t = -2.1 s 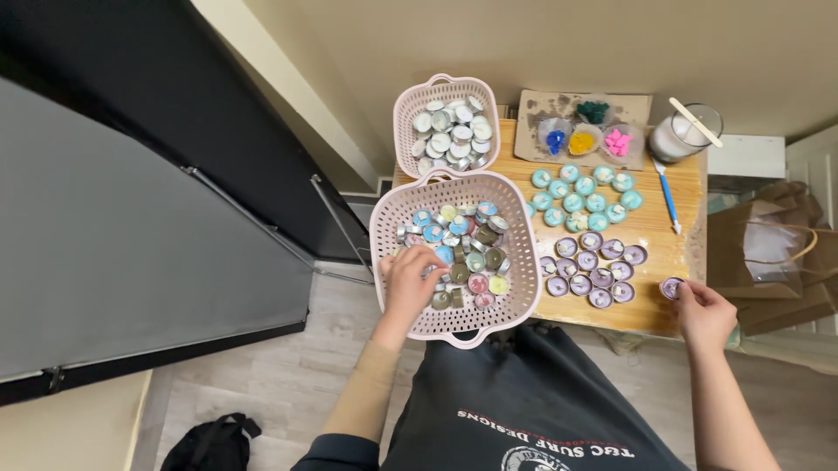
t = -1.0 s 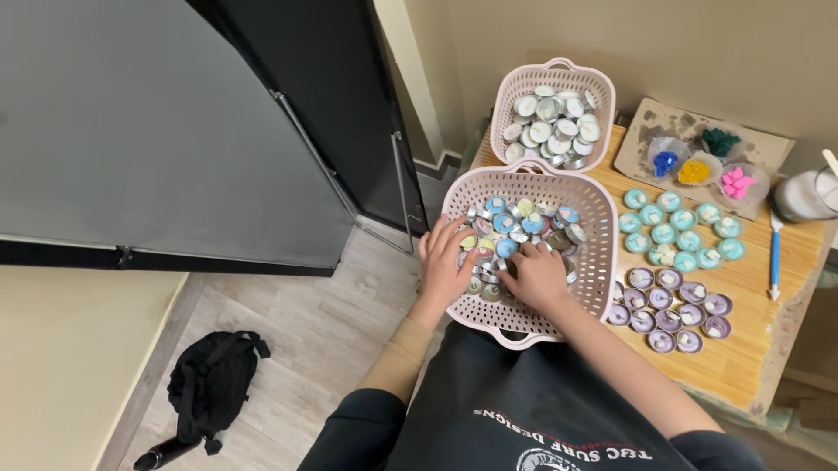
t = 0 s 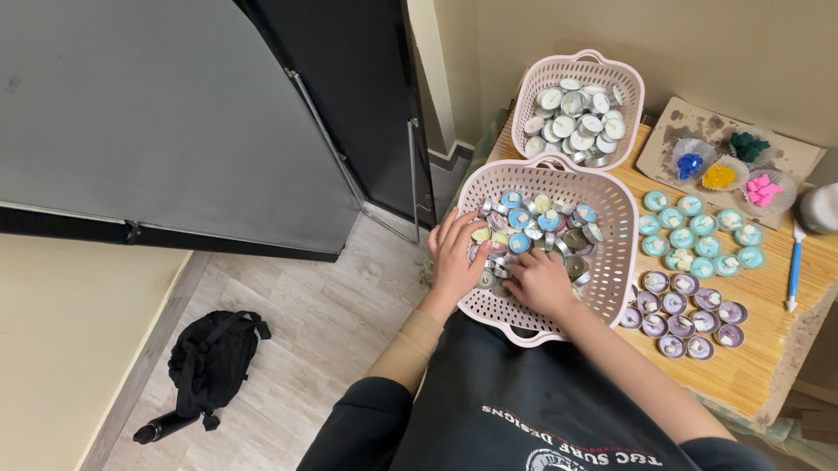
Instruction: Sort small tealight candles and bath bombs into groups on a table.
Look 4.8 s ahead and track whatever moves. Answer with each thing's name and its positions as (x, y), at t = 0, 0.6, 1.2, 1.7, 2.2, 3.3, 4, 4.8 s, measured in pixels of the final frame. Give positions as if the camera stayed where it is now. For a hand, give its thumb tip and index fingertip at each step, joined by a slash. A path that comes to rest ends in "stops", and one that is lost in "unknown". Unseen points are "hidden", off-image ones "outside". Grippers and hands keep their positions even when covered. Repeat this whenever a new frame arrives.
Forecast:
purple tealight candle: hidden hidden hidden hidden hidden (542, 287) (741, 352) (708, 346)
pink tealight candle: hidden hidden (515, 257) (560, 255) (553, 257) hidden hidden hidden
left hand: (489, 243)/(483, 226) (487, 244)/(482, 228) (484, 244)/(482, 232) (480, 262)/(483, 254) (491, 274)/(492, 273) (538, 301)/(538, 292) (524, 255)/(522, 236) (467, 228)/(464, 210)
right hand: (505, 284)/(511, 270) (529, 264)/(529, 249) (527, 259)/(531, 256) (577, 257)/(575, 257) (570, 257)/(568, 257) (561, 297)/(550, 289) (751, 360)/(750, 361) (541, 254)/(536, 236)

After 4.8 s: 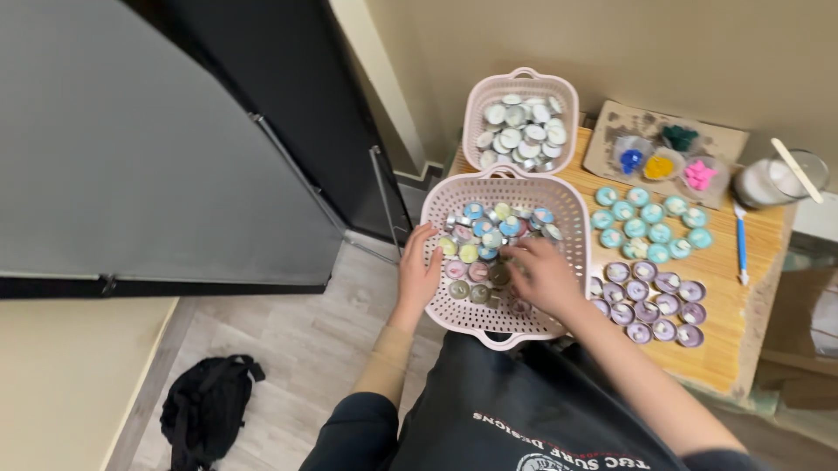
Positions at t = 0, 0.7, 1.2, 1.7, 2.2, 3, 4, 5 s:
blue tealight candle: hidden hidden hidden (513, 245) (534, 245) hidden hidden hidden
right hand: (511, 267)/(505, 250) (478, 257)/(471, 245) (486, 252)/(480, 228) (510, 233)/(504, 239) (538, 238)/(535, 233) (513, 257)/(522, 249) (505, 261)/(531, 227) (468, 286)/(489, 248)

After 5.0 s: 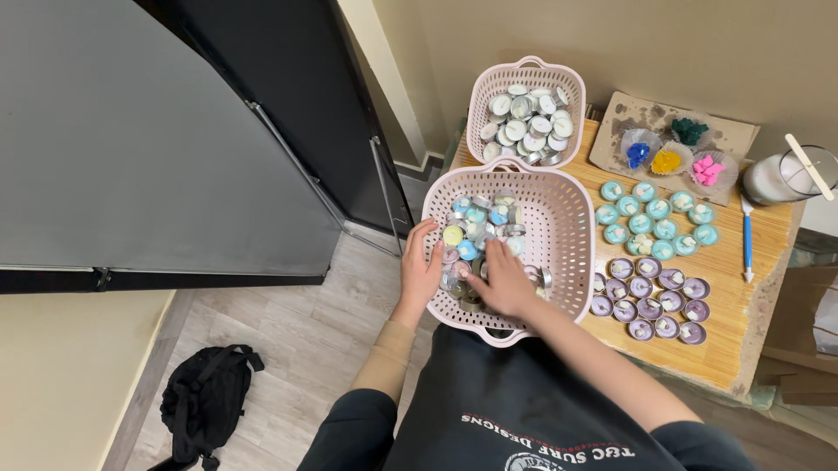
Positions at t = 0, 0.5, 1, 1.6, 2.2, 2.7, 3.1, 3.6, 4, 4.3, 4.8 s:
purple tealight candle: (697, 310) (697, 310) (697, 310) (697, 310) (697, 310) (697, 310) (699, 315) (718, 310) (735, 306) (721, 304) (718, 297)
purple tealight candle: (691, 332) (691, 332) (691, 332) (691, 332) (691, 332) (691, 332) (691, 336) (716, 317) (727, 327) (709, 324) (721, 313)
purple tealight candle: (695, 288) (695, 288) (695, 288) (695, 288) (695, 288) (695, 288) (695, 288) (716, 291) (733, 276) (720, 275) (738, 270)
purple tealight candle: (665, 327) (665, 327) (665, 327) (665, 327) (665, 327) (665, 327) (668, 332) (693, 324) (711, 310) (695, 310) (708, 299)
purple tealight candle: (640, 328) (640, 328) (640, 328) (640, 328) (640, 328) (640, 328) (644, 334) (649, 312) (661, 300) (643, 281) (643, 281)
purple tealight candle: (600, 305) (600, 305) (600, 305) (600, 305) (600, 305) (600, 305) (610, 309) (623, 315) (618, 302) (623, 301) (623, 281)
left hand: (439, 241)/(435, 225) (438, 242)/(433, 225) (438, 239)/(434, 224) (438, 241)/(434, 224) (437, 243)/(432, 226) (447, 244)/(440, 225) (659, 363)/(661, 299) (646, 326)/(620, 263) (632, 320)/(601, 271) (635, 314)/(605, 264) (638, 300)/(601, 251)
right hand: (470, 277)/(491, 237) (523, 257)/(538, 236) (530, 281)/(534, 259) (513, 274)/(506, 259) (586, 243)/(582, 229) (641, 354)/(736, 334) (629, 348)/(715, 309) (653, 329)/(723, 282) (672, 339)/(740, 290) (665, 324)/(729, 287) (673, 314)/(735, 271)

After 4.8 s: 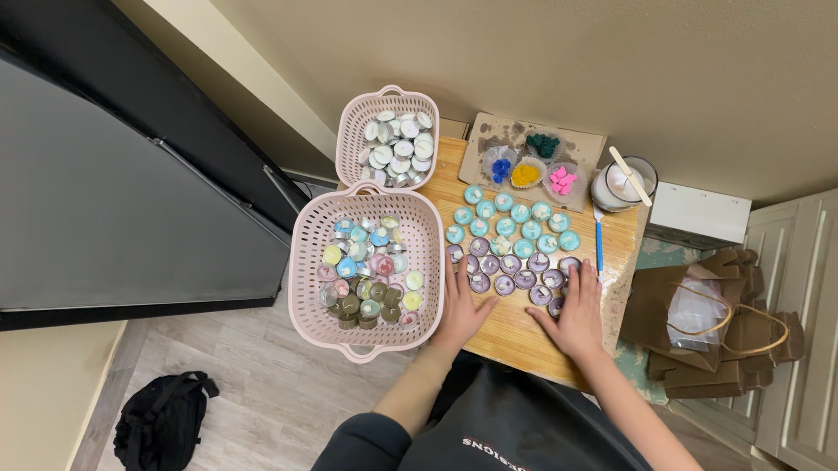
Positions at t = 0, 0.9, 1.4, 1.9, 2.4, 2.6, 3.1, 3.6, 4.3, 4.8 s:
purple tealight candle: (550, 291) (523, 277) stops
blue tealight candle: hidden hidden (352, 241) (404, 254) (466, 305) (456, 304) (456, 304) (456, 304) (456, 304) (464, 313)
blue tealight candle: hidden hidden hidden hidden hidden hidden (374, 262) (495, 306) (503, 305) hidden
purple tealight candle: (540, 294) (520, 294) (506, 294) stops
purple tealight candle: (479, 283) (444, 284) stops
left hand: (497, 300)/(461, 256) (434, 312)/(430, 287) (299, 279)/(294, 263) (322, 269)/(317, 250) (345, 277)/(342, 253) (348, 274)/(344, 255) (369, 279)/(363, 251) (437, 336)/(435, 288) (361, 292)/(344, 264) (400, 346)/(378, 314)
right hand: (529, 310)/(576, 266) (482, 273)/(480, 253) (380, 255)/(394, 233) (450, 269)/(466, 244) (484, 311)/(504, 295) (474, 311)/(498, 287) (479, 319)/(493, 301) (491, 319)/(493, 300) (485, 312)/(506, 291) (464, 318)/(478, 298)

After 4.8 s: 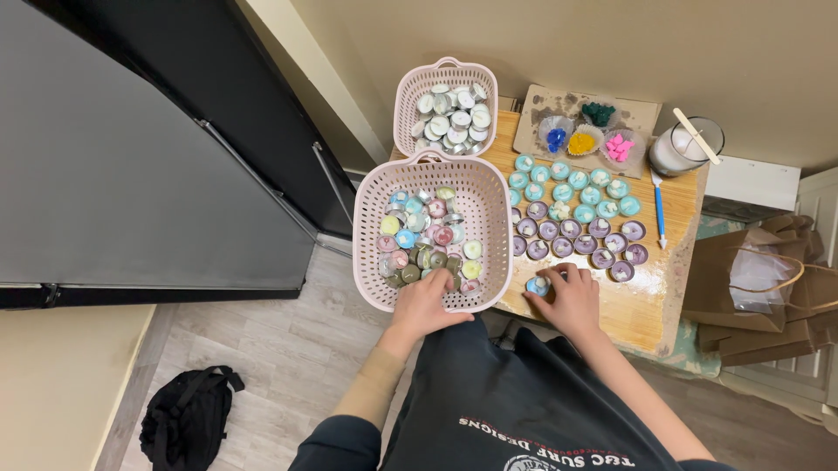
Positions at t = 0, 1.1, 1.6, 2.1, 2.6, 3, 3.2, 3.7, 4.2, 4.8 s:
left hand: (470, 319)/(447, 288) (519, 270)/(515, 250) (518, 246)/(514, 234) (524, 245)/(520, 239) (533, 231)/(537, 218) (536, 236)/(538, 214) (553, 242)/(552, 212) (557, 243)/(560, 217) (524, 214)/(523, 203) (523, 213)/(521, 211)
right hand: (528, 293)/(541, 273) (536, 271)/(548, 247) (553, 247)/(570, 226) (554, 247)/(570, 220) (579, 255)/(598, 228) (569, 263)/(589, 239) (569, 262)/(595, 241) (571, 260)/(595, 238) (573, 260)/(595, 240) (579, 244)/(599, 221)

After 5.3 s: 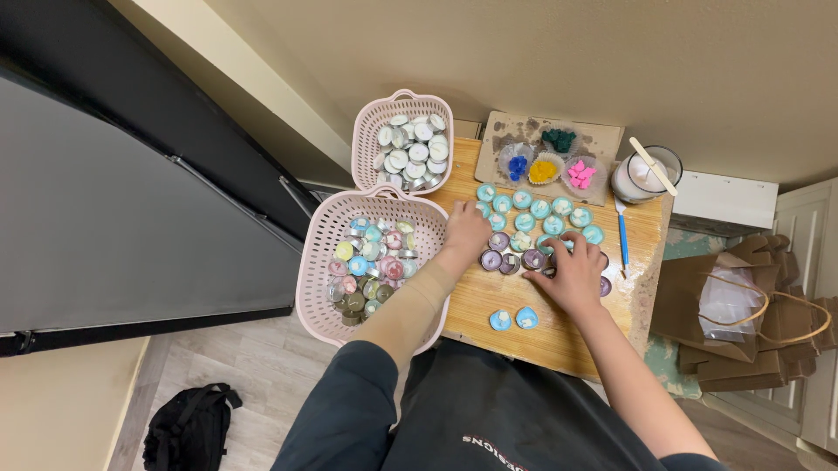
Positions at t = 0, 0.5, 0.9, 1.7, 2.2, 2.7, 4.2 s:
left hand: (476, 233)/(476, 228) (469, 217)/(461, 204) (414, 266)/(406, 256) (409, 275)/(402, 264) (413, 278)/(406, 267) (415, 279)/(409, 268) (492, 283)/(463, 248)
right hand: (526, 275)/(545, 245) (469, 269)/(482, 241) (460, 266)/(468, 250) (494, 258)/(504, 236) (490, 265)/(500, 239) (491, 249)/(495, 247) (567, 309)/(590, 290)

